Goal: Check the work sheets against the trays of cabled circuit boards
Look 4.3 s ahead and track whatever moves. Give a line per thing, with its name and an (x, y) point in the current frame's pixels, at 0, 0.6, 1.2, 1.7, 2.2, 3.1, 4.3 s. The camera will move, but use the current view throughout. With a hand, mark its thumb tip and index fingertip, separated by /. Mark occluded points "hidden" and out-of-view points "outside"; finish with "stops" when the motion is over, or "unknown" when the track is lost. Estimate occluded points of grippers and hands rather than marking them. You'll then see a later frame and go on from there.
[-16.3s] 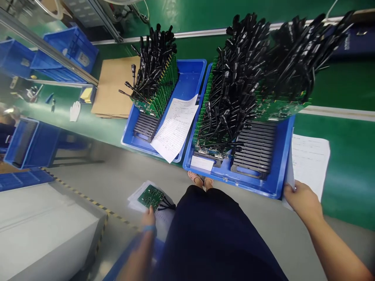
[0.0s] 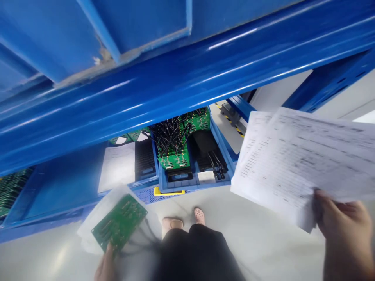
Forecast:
green cabled circuit board with white sheets: hidden (144, 204) (136, 213) (137, 207) (122, 218) (117, 222) (118, 225)
stack of printed work sheets: (302, 164) (199, 202) (193, 207) (250, 159) (212, 155) (206, 157) (206, 157)
green circuit board with black cables: (175, 161) (175, 161) (175, 161) (175, 161) (175, 161) (171, 182) (173, 161)
right hand: (313, 190)/(319, 185) (222, 204)/(219, 197) (212, 217)/(211, 200) (258, 179)/(259, 170) (221, 152)/(229, 143) (193, 186)/(185, 185) (186, 157)/(188, 158)

